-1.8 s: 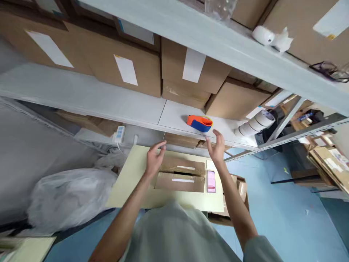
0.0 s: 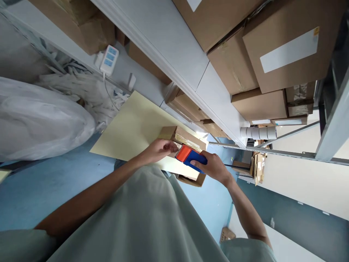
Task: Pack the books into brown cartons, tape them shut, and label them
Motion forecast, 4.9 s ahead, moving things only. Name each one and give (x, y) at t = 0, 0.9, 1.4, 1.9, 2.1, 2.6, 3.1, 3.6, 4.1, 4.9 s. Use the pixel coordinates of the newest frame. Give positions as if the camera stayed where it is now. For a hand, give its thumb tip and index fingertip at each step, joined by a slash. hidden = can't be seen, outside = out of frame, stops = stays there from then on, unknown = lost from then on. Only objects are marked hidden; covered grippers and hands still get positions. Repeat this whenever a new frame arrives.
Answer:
orange and blue tape dispenser: (191, 157) (194, 143) (192, 146) (205, 154) (201, 155) (197, 153) (225, 165) (210, 160) (209, 160) (212, 159)
brown carton with white labels: (181, 140) (179, 145) (179, 147) (184, 148) (186, 148) (184, 147) (179, 146) (177, 146) (178, 143) (181, 141)
left hand: (179, 150)/(176, 152) (170, 136)/(167, 138) (174, 147)/(176, 134) (172, 145)/(176, 139) (172, 145)/(175, 136) (173, 138)/(169, 138) (170, 137)/(167, 136) (172, 138)/(167, 136) (173, 137)/(169, 137) (161, 140)/(162, 137)
right hand: (190, 162)/(198, 162) (193, 144)/(204, 150) (191, 146)/(203, 152) (199, 153)/(208, 158) (195, 154)/(202, 158) (193, 152)/(195, 153) (218, 164)/(221, 168) (207, 160)/(207, 160) (206, 160)/(204, 160) (209, 156)/(200, 156)

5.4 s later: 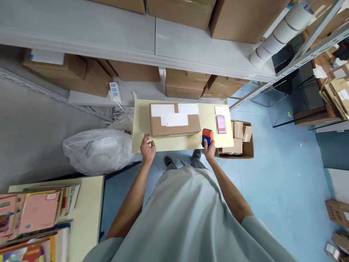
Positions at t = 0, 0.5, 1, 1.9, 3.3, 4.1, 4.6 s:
orange and blue tape dispenser: (207, 137) (206, 140) (203, 134) (200, 137) (195, 137) (204, 130) (205, 130)
left hand: (152, 140)/(149, 133) (188, 115)/(184, 107) (196, 115)/(193, 106) (194, 107)/(192, 104) (196, 135)/(197, 132) (202, 117)/(200, 113) (203, 127)/(202, 126)
right hand: (206, 139)/(208, 140) (206, 146)/(208, 141) (203, 140)/(205, 134) (203, 140)/(202, 137) (203, 137)/(197, 138) (210, 131)/(206, 130) (210, 131)/(207, 129)

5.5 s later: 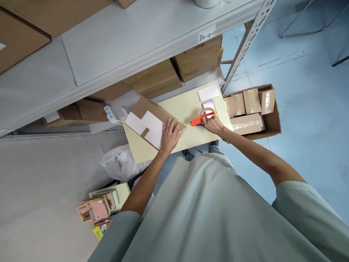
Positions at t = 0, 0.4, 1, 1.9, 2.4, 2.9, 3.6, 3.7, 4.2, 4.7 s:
orange and blue tape dispenser: (202, 119) (190, 117) (193, 111) (106, 29) (109, 34) (109, 34) (109, 34) (109, 34) (109, 34) hidden
brown carton with white labels: (154, 125) (153, 125) (154, 126) (157, 128) (157, 128) (157, 126) (165, 130) (165, 130) (161, 127) (167, 120)
left hand: (179, 131)/(181, 124) (177, 129)/(178, 123) (177, 128)/(177, 123) (81, 87)/(54, 57) (121, 109)/(120, 104) unknown
right hand: (205, 122)/(204, 119) (193, 120)/(192, 119) (190, 117)/(190, 116) (104, 43)/(111, 30) (156, 103)/(170, 93) (175, 122)/(177, 123) (172, 110)/(179, 109) (172, 109)/(178, 109) (208, 98)/(208, 98) (214, 90)/(216, 88)

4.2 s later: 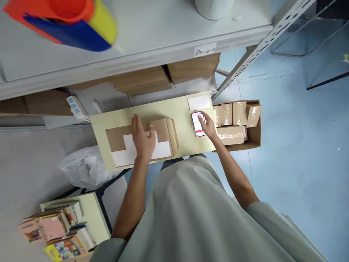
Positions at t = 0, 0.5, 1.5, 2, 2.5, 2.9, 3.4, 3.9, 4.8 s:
white shipping label: (199, 103) (199, 103) (196, 102) (196, 101) (197, 102) (197, 102) (197, 100) (217, 95) (227, 108)
left hand: (152, 125)/(139, 113) (194, 107)/(189, 100) (189, 105)/(184, 103) (190, 104)/(185, 104) (188, 104)/(185, 104) (189, 103)/(186, 103) (194, 98)/(193, 99) (205, 104)/(208, 99) (203, 107)/(206, 98)
right hand: (199, 115)/(199, 111) (206, 103)/(208, 100) (205, 100)/(205, 103) (204, 100)/(203, 103) (205, 103)/(205, 102) (205, 104)/(204, 103) (192, 108)/(196, 97) (224, 94)/(222, 98) (235, 109)/(231, 117)

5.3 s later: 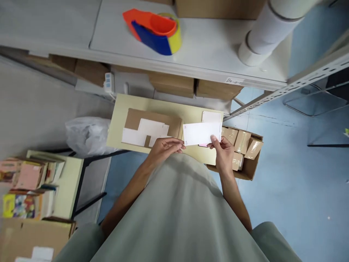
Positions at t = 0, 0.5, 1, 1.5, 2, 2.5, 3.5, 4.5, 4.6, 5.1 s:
white shipping label: (202, 133) (165, 130) (103, 135) (89, 141) (118, 123) (120, 128) (137, 139) (154, 133) (154, 133) (156, 131)
white label backing paper: hidden hidden hidden hidden (80, 121) (56, 98) hidden hidden hidden hidden
left hand: (184, 145)/(184, 145) (138, 150)/(141, 150) (87, 145)/(96, 149) (73, 148)/(80, 150) (76, 121)/(83, 121) (87, 109)/(84, 102) (121, 136)/(133, 133) (139, 129)/(141, 131) stops
right hand: (212, 135)/(212, 144) (164, 132)/(171, 139) (107, 137)/(122, 132) (69, 143)/(78, 146) (102, 124)/(116, 131) (106, 129)/(119, 134) (145, 141)/(154, 143) (160, 136)/(162, 143) (161, 137)/(162, 142) (163, 137)/(164, 141)

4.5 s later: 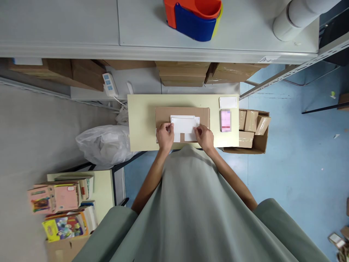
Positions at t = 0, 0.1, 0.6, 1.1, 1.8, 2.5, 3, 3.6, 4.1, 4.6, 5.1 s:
brown carton with white labels: (183, 124) (183, 124) (183, 124) (183, 124) (183, 124) (183, 124) (183, 124) (182, 129) (180, 133) (244, 144) (277, 142)
left hand: (172, 123)/(172, 125) (172, 123)/(172, 125) (172, 123)/(173, 125) (170, 126)/(171, 120) (169, 130)/(168, 117) (167, 131)/(168, 118) (157, 146)/(159, 137) (158, 130)/(157, 132) (157, 131)/(156, 132) (227, 146)/(223, 143) (266, 144)/(263, 146)
right hand: (194, 127)/(195, 132) (195, 127)/(195, 132) (195, 127)/(196, 131) (174, 134)/(177, 120) (167, 135)/(169, 121) (171, 136)/(171, 123) unknown

